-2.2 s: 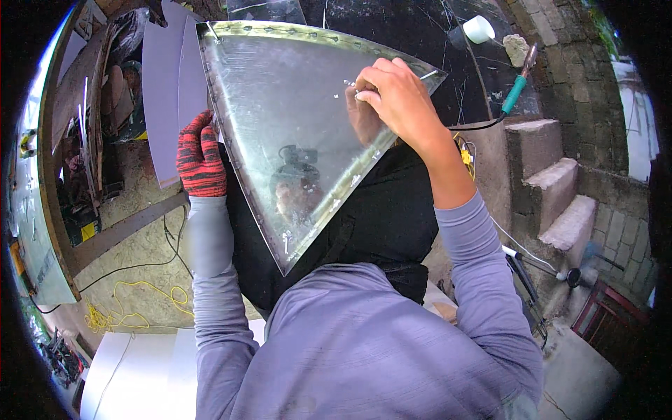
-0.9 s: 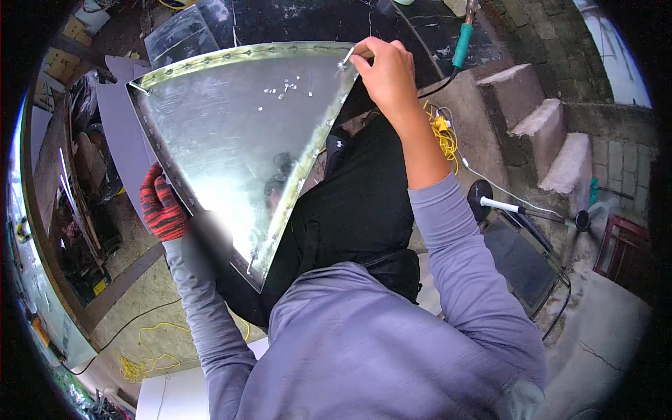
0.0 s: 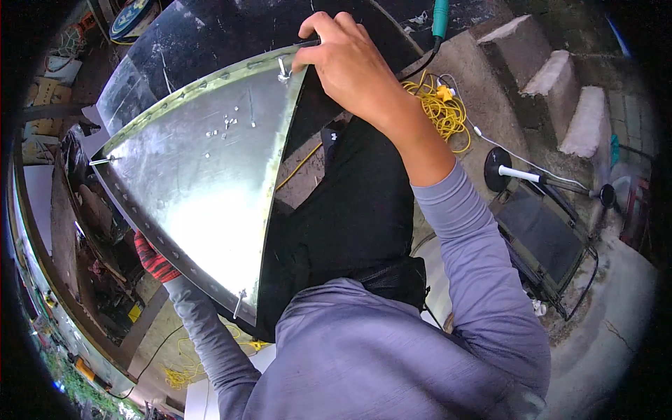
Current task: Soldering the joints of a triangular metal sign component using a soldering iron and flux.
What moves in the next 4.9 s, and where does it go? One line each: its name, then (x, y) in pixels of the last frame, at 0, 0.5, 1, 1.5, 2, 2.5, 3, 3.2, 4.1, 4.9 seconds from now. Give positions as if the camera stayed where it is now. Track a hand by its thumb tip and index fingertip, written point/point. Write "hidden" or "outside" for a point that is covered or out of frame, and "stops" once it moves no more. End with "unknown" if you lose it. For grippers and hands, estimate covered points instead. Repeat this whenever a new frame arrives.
triangular metal sign component: (210, 168) (210, 166) (209, 168) (208, 168) (208, 169) (209, 169) (210, 168) (212, 167) (217, 168) (197, 158)
soldering iron with teal handle: (441, 16) (441, 16) (441, 16) (441, 16) (441, 16) (441, 16) (441, 16) (446, 6) (521, 7) (410, 109)
right hand: (317, 59)/(301, 63) (322, 58)/(301, 62) (325, 60)/(307, 63) (320, 63)/(303, 70) (317, 64)/(302, 72) (320, 61)/(303, 66) (330, 51)/(310, 53) outside (526, 30)/(520, 21) (469, 100)/(467, 63)

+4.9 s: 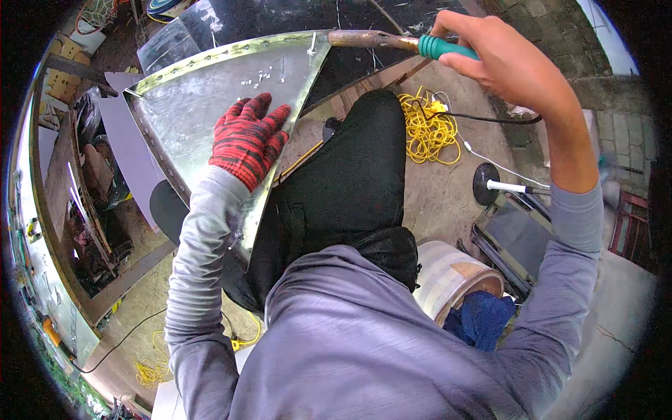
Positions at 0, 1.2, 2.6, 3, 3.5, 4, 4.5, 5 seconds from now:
triangular metal sign component: (220, 113) (222, 110) (223, 107) (222, 106) (222, 104) (223, 103) stops
soldering iron with teal handle: (404, 43) (383, 37) (389, 50) (393, 54) (386, 52) (375, 54) (352, 50) (351, 53)
right hand: (444, 56)/(442, 34) (423, 35)/(459, 45) (425, 56)/(452, 64) (426, 59)/(455, 68) (424, 58)/(454, 65) stops

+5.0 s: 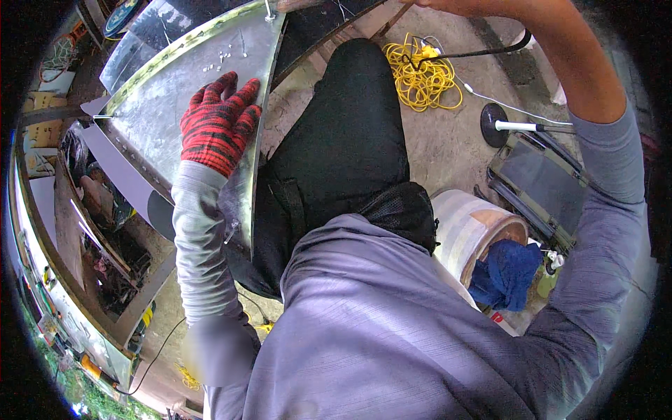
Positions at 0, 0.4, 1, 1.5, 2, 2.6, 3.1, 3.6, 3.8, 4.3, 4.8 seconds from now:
soldering iron with teal handle: (299, 3) (301, 3) (297, 4) (299, 7) (301, 3) outside outside outside outside outside outside
left hand: (246, 113)/(253, 83) (246, 115)/(251, 84) (243, 114)/(252, 83) (244, 113)/(253, 83) (243, 113)/(252, 82) (239, 115)/(249, 86) (239, 126)/(245, 92) (220, 106)/(227, 86) (222, 86)/(221, 51) (249, 24)/(253, 5) (258, 20)/(255, 12)
right hand: outside outside outside outside outside outside outside (376, 29)/(378, 11) (373, 30)/(374, 13) (362, 35)/(365, 17) (375, 34)/(380, 15)

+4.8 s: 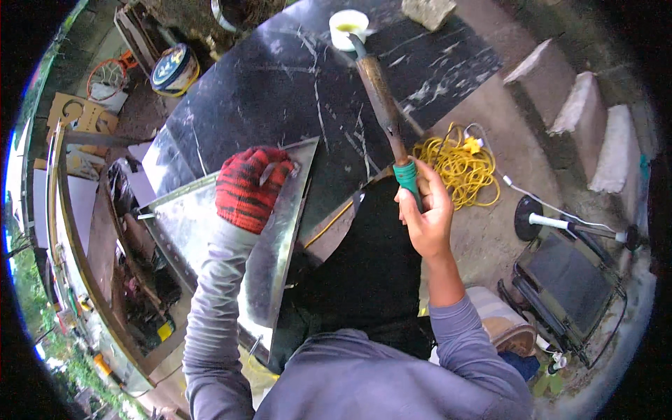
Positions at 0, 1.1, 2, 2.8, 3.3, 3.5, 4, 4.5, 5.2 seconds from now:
triangular metal sign component: (236, 231) (236, 231) (240, 244) (249, 246) (253, 242) (252, 241) (256, 244) (254, 244) (256, 238)
soldering iron with teal handle: (394, 134) (433, 38) (428, 45) stops
left hand: (287, 168)/(284, 158) (209, 293)/(196, 279) (216, 279)/(197, 269) (225, 310)/(211, 296) (211, 301)/(194, 292) (218, 299)/(198, 290) stops
right hand: (402, 191)/(413, 161) (423, 61)/(453, 49) (298, 216)/(304, 193) (254, 200)/(248, 198) (248, 204)/(249, 203) (248, 203)/(249, 203) (255, 194)/(249, 196) (252, 212)/(248, 207) (277, 147)/(279, 145)

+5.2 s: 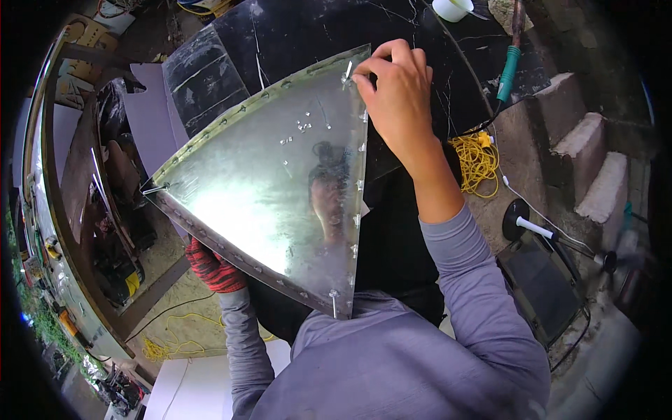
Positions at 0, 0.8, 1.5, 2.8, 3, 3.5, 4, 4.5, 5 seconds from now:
soldering iron with teal handle: (514, 47) (514, 47) (514, 47) (516, 52) (535, 44) (532, 87) (464, 85) (454, 80) (446, 85)
left hand: (218, 244)/(197, 234) (217, 247)/(198, 235) (217, 249)/(198, 235) (217, 236)/(203, 223) (213, 242)/(200, 230) (204, 250)/(187, 238) (326, 221)/(318, 178) (338, 218)/(330, 174) (336, 218)/(330, 175)
right hand: (359, 78)/(362, 76) (363, 74)/(364, 70) (365, 76)/(362, 74) (504, 49)/(507, 59) (529, 52)/(528, 56) (564, 144)/(575, 149) (505, 121)/(530, 110) (489, 99)/(522, 93) (487, 122)/(534, 134)

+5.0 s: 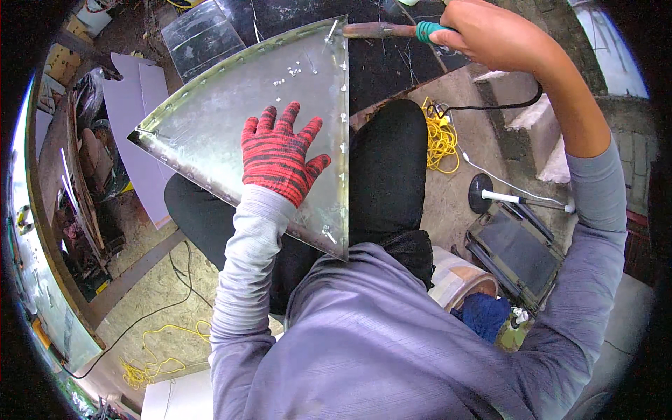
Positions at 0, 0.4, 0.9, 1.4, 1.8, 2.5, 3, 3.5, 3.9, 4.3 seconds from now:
soldering iron with teal handle: (410, 30) (407, 32) (410, 38) (411, 40) (412, 40) (408, 47) stops
right hand: (442, 39)/(477, 50) (438, 38)/(476, 50) (446, 50)/(468, 51) (444, 49)/(475, 62) (445, 49)/(476, 59) (440, 57)/(470, 67) (441, 56)/(469, 65) (443, 60)/(471, 70) (441, 60)/(472, 73) (443, 59)/(477, 75)

